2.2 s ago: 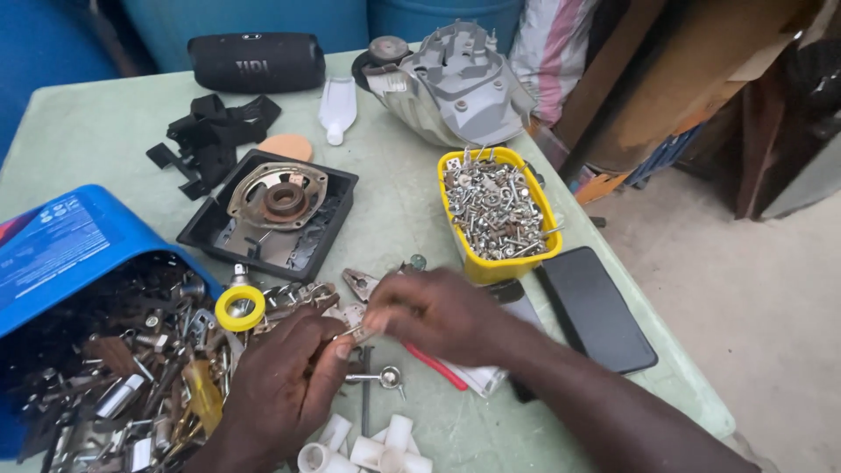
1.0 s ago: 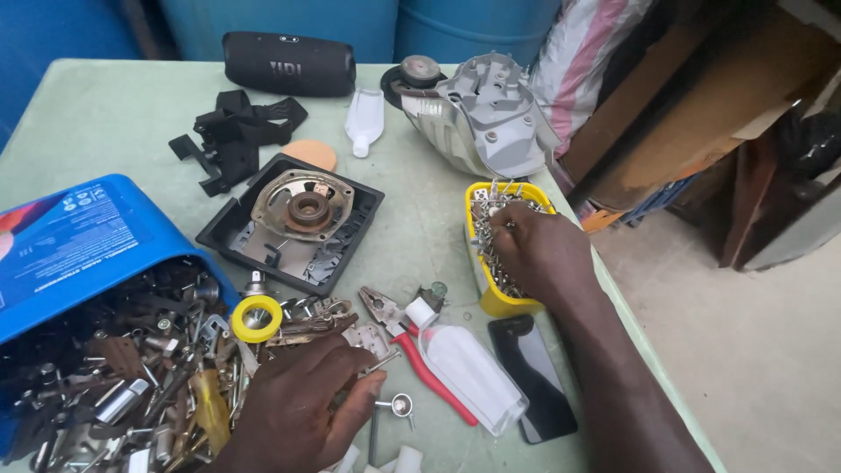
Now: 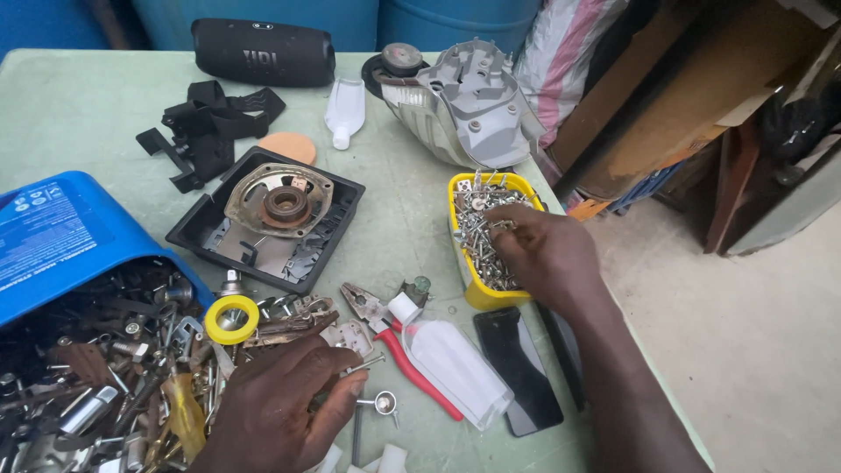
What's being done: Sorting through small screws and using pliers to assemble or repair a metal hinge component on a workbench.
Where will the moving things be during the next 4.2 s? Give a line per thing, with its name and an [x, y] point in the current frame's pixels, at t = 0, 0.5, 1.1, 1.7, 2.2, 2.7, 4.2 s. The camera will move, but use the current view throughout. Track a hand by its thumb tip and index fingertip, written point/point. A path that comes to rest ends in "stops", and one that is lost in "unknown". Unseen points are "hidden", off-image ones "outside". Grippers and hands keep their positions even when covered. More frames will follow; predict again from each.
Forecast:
right hand: [500, 233]/[487, 220] [508, 224]/[503, 227] [473, 250]/[461, 224] [496, 239]/[491, 232] [494, 249]/[483, 255] [522, 239]/[499, 230] [508, 244]/[493, 234]

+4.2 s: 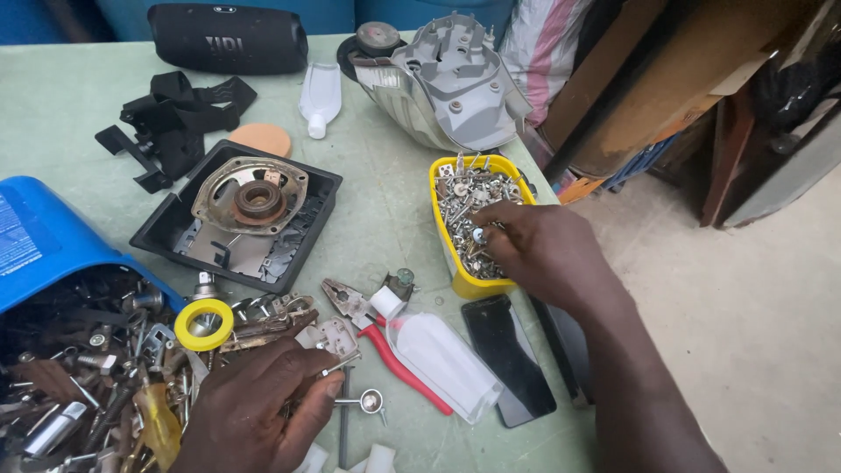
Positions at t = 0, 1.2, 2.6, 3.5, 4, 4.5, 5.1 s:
long thin silver screw: [339, 364] [339, 369] [340, 367] [321, 351] [325, 341] stops
left hand: [338, 378]/[333, 362] [335, 384]/[332, 368] [333, 377]/[331, 365] [318, 363]/[320, 341] [318, 353]/[319, 326] [312, 360]/[303, 381] [311, 357]/[315, 358]
right hand: [492, 231]/[477, 221] [479, 221]/[465, 225] [487, 213]/[482, 215] [391, 323]/[356, 316] [356, 340]/[345, 326] [347, 337]/[340, 329] [343, 340]/[341, 336]

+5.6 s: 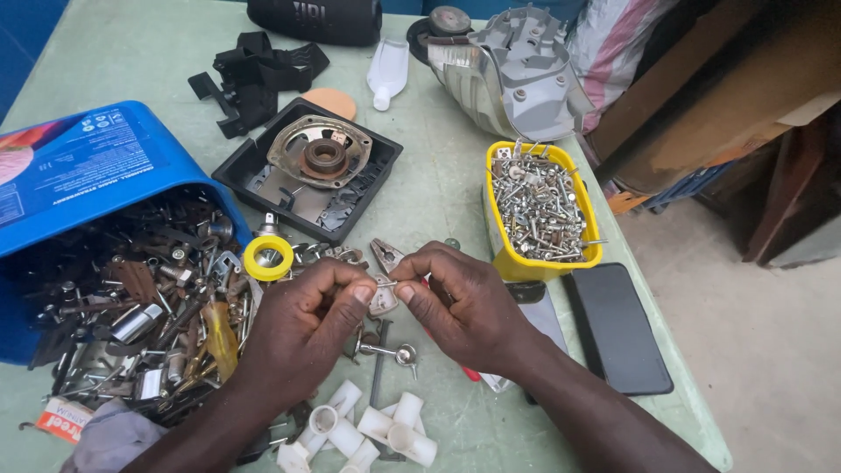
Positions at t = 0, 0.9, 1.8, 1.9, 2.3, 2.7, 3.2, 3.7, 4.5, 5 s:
long thin silver screw: [386, 284] [379, 287] [380, 287] [380, 287] [382, 286] [396, 255] [363, 279] [363, 284] [393, 285] [391, 281]
left hand: [367, 289]/[373, 302] [345, 275]/[374, 312] [355, 276]/[368, 304] [352, 278]/[369, 298] [357, 283]/[370, 306] [355, 288]/[374, 291] [384, 302]/[401, 290] [378, 304]/[391, 306] [370, 287]/[388, 279] [371, 286]/[386, 275]
right hand: [400, 289]/[396, 282] [400, 282]/[391, 280] [397, 288]/[390, 282] [397, 284]/[391, 280] [399, 282]/[392, 280] [420, 261]/[405, 259] [386, 297]/[383, 292] [386, 298]/[377, 288] [414, 295]/[412, 288] [415, 282]/[410, 288]

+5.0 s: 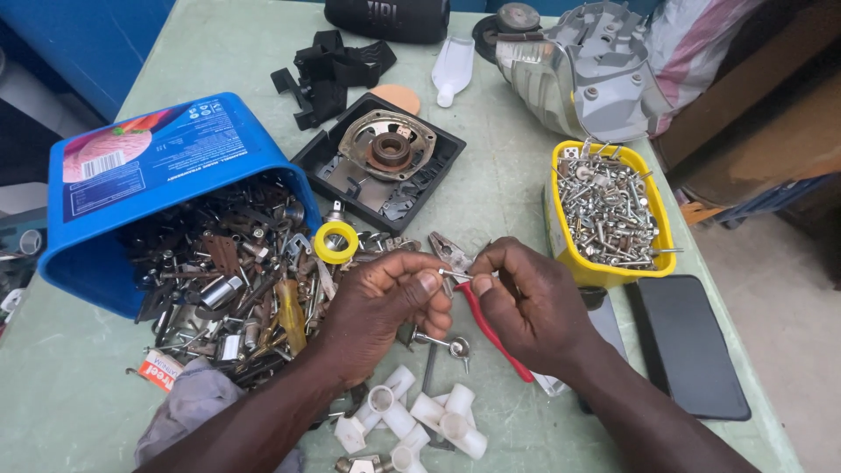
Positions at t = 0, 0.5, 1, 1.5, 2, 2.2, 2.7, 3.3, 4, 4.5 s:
long thin silver screw: [455, 275] [457, 274] [457, 280] [453, 276] [449, 280] [452, 279] hidden hidden hidden [438, 280]
left hand: [434, 277]/[448, 269] [436, 282]/[451, 272] [434, 285]/[449, 274] [429, 281]/[443, 268] [434, 278]/[450, 273] [434, 272]/[448, 267] [449, 325]/[474, 315] [452, 305]/[458, 305] [444, 298]/[440, 311] [427, 283]/[445, 293]
right hand: [481, 277]/[474, 282] [486, 263]/[473, 291] [482, 267]/[476, 295] [483, 260]/[474, 302] [474, 267]/[468, 306] [476, 263]/[468, 303] [484, 261]/[492, 286] [484, 266]/[483, 279] [473, 275]/[465, 305] [497, 272]/[471, 263]

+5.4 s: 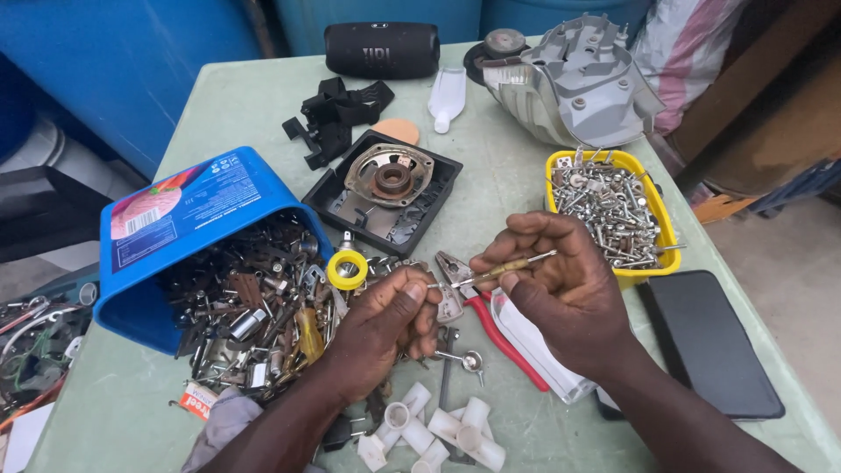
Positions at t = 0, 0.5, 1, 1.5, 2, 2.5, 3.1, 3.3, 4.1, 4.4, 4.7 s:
small screwdriver with translucent yellow handle: [505, 269] [498, 276] [499, 277] [485, 272] [476, 279] [471, 282] [487, 281] [488, 281] [460, 288] [465, 289] [467, 291]
left hand: [422, 286]/[438, 305] [424, 289]/[438, 311] [425, 290]/[439, 312] [417, 283]/[431, 307] [407, 280]/[423, 301] [411, 287]/[424, 308] [409, 282]/[418, 314] [410, 283]/[419, 316] [407, 284]/[411, 323] stops
right hand: [505, 281]/[512, 230] [499, 289]/[503, 247] [497, 290]/[501, 249] [487, 288]/[476, 260] [484, 287]/[476, 271] [487, 286]/[485, 294] [483, 294]/[472, 273] [484, 294]/[473, 274] [474, 294]/[462, 279] [476, 298]/[462, 285] [479, 296]/[465, 293]

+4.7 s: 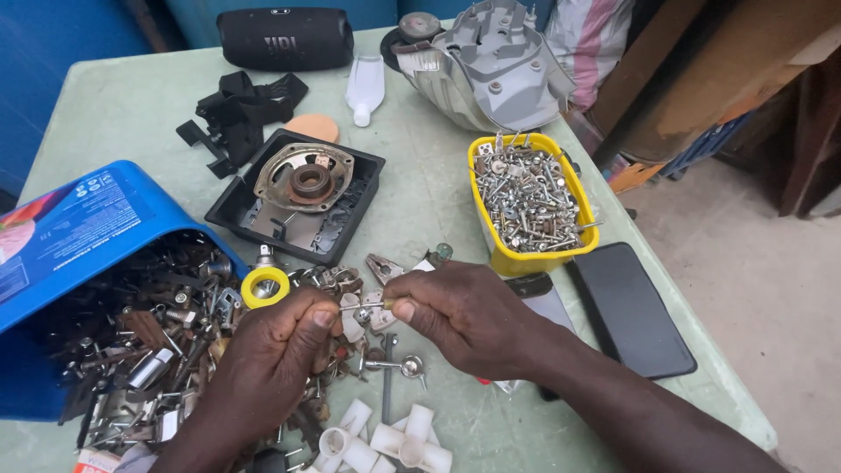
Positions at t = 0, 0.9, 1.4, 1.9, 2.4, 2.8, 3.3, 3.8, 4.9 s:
small screwdriver with translucent yellow handle: [388, 304] [390, 310] [379, 307] [383, 299] [384, 304] [385, 307] [406, 305] [417, 303] [576, 162]
left hand: [327, 311]/[333, 344] [334, 317]/[336, 346] [323, 305]/[334, 344] [322, 300]/[334, 345] [330, 306]/[341, 348] [329, 314]/[337, 348] [332, 314]/[338, 353] [335, 324]/[347, 348] [349, 322]/[368, 301]
right hand: [398, 309]/[388, 305] [398, 314]/[372, 314] [400, 316]/[374, 300] [388, 315]/[374, 289] [398, 306]/[380, 293] [400, 313]/[376, 297] [396, 318]/[381, 297] [381, 325]/[379, 299] [554, 166]/[538, 153]

